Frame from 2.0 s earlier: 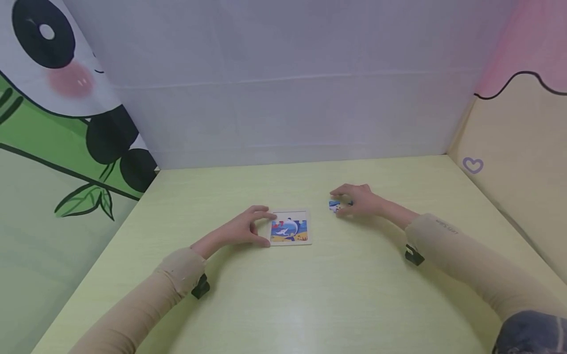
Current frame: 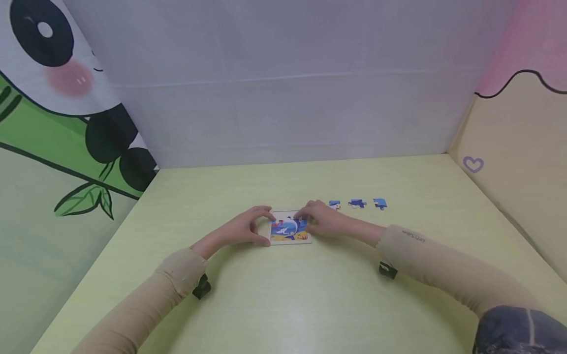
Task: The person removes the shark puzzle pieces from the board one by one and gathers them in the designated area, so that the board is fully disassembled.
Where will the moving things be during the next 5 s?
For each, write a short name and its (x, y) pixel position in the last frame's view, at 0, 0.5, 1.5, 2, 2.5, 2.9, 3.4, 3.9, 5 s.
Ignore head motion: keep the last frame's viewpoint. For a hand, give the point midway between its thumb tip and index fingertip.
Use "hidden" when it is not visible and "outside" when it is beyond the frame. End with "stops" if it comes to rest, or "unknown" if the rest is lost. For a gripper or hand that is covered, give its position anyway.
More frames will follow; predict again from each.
blue puzzle piece with dark stripe: (301, 225) (301, 224) (301, 223) (301, 225) (310, 223) (326, 224) (341, 225) (356, 224) (384, 220)
right hand: (291, 222) (291, 222) (290, 223) (291, 224) (301, 222) (318, 224) (333, 225) (348, 223) (375, 220)

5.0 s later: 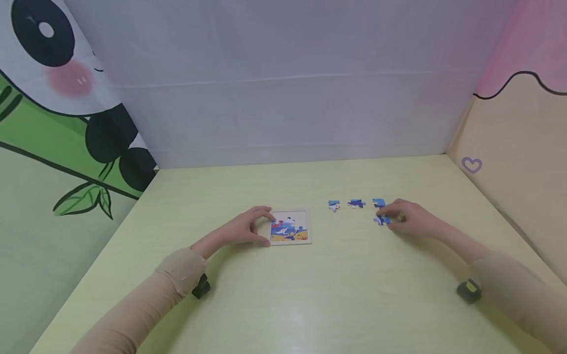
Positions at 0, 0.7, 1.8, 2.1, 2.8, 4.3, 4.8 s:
right hand: (374, 220) (377, 222) (377, 222) (377, 222) (377, 219) (324, 205) (299, 211)

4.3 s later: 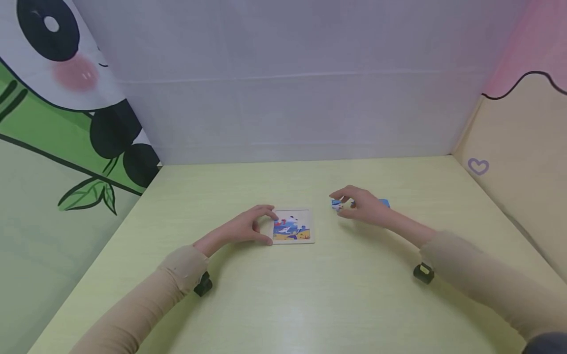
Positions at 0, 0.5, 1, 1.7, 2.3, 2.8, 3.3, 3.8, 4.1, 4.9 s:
light blue and white puzzle piece: (291, 225) (291, 225) (291, 225) (292, 226) (293, 225) (296, 225) (298, 226) (309, 224) (321, 223) (351, 224)
right hand: (327, 204) (302, 210) (289, 218) (285, 222) (284, 223) (288, 223) (291, 224) (302, 221) (312, 219) (344, 222)

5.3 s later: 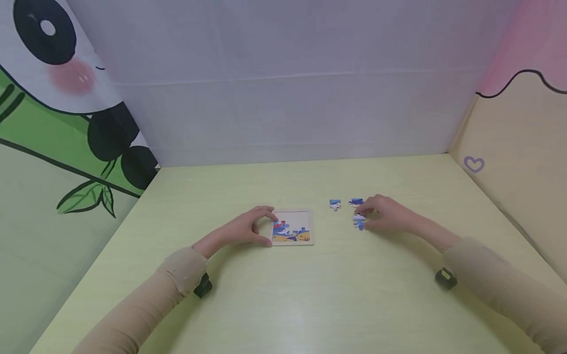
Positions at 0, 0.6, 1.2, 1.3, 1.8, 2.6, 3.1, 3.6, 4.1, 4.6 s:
right hand: (351, 220) (353, 220) (353, 220) (353, 221) (354, 221) (319, 210) (288, 214) (277, 227) stops

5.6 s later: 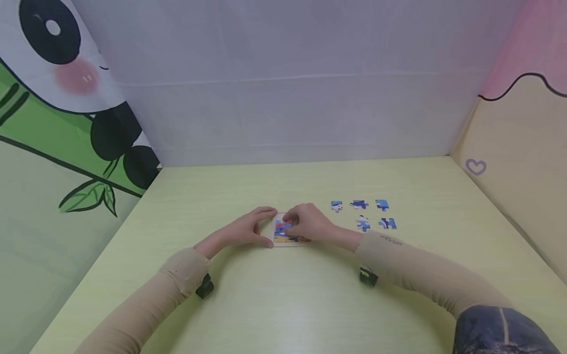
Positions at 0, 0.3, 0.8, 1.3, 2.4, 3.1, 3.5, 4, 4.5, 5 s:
blue and red puzzle piece: (283, 226) (289, 225) (307, 223) (328, 225) (341, 224) stops
left hand: (268, 226) (268, 227) (268, 227) (269, 228) (269, 234) (267, 238) (268, 238) (268, 227) stops
right hand: (277, 226) (282, 225) (299, 223) (321, 226) (334, 225) (333, 225) (333, 226) (314, 221) (294, 230) (293, 235)

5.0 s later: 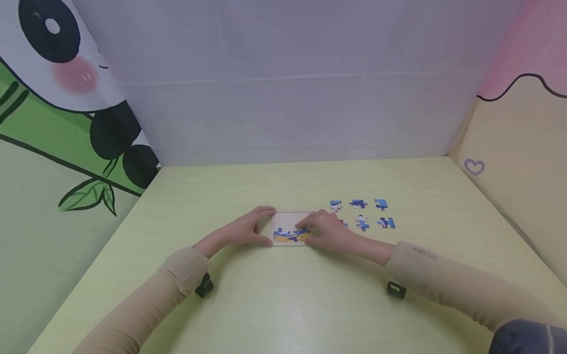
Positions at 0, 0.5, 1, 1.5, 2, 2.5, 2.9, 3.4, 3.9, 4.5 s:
orange and blue corner puzzle piece: (303, 236) (303, 236) (303, 236) (308, 236) (322, 239) (345, 249) (371, 252) (390, 249) (396, 246) (397, 247)
right hand: (292, 234) (292, 236) (294, 236) (298, 236) (310, 240) (335, 249) (358, 251) (377, 250) (382, 248) (384, 247)

